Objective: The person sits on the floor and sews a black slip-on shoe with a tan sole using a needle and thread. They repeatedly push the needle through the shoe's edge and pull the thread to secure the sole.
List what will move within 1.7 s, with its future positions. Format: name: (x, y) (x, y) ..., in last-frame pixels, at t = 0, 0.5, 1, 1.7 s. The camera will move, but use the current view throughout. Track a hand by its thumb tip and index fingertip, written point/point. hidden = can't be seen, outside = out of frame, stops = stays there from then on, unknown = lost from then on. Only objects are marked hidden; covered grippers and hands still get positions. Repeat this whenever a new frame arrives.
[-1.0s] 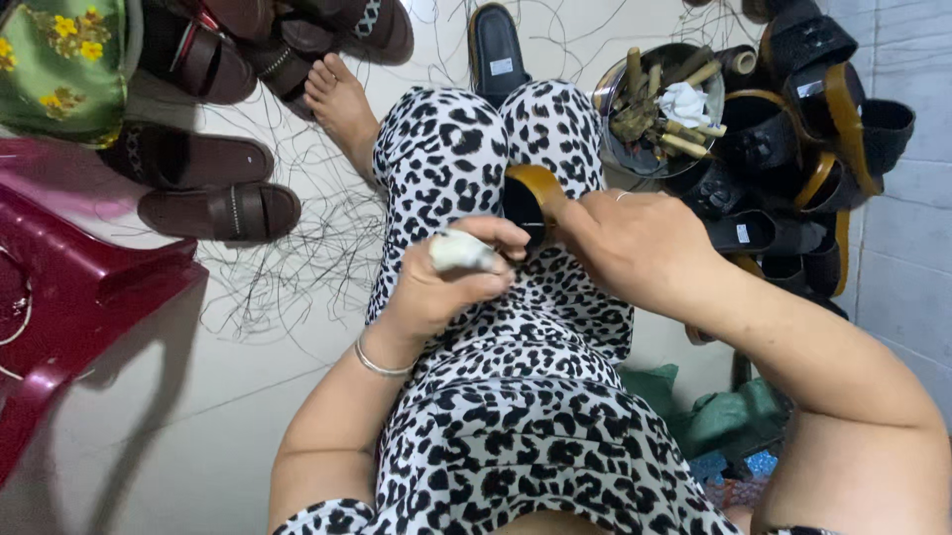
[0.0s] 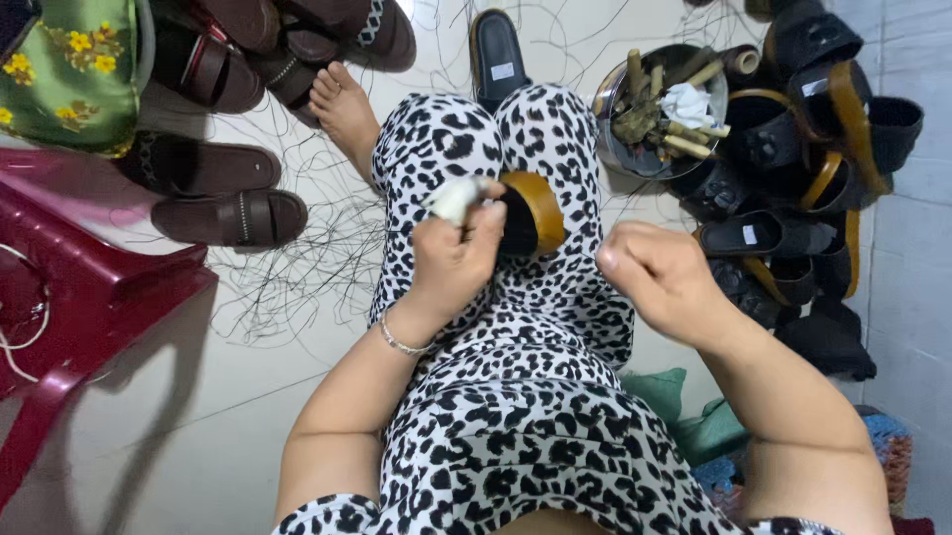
left hand: (506, 204)/(507, 190) (496, 251)/(506, 226) (458, 253)/(484, 229) (337, 150)/(375, 138)
right hand: (601, 245)/(614, 288) (558, 231)/(546, 220) (658, 167)/(657, 134) (621, 159)/(605, 209)

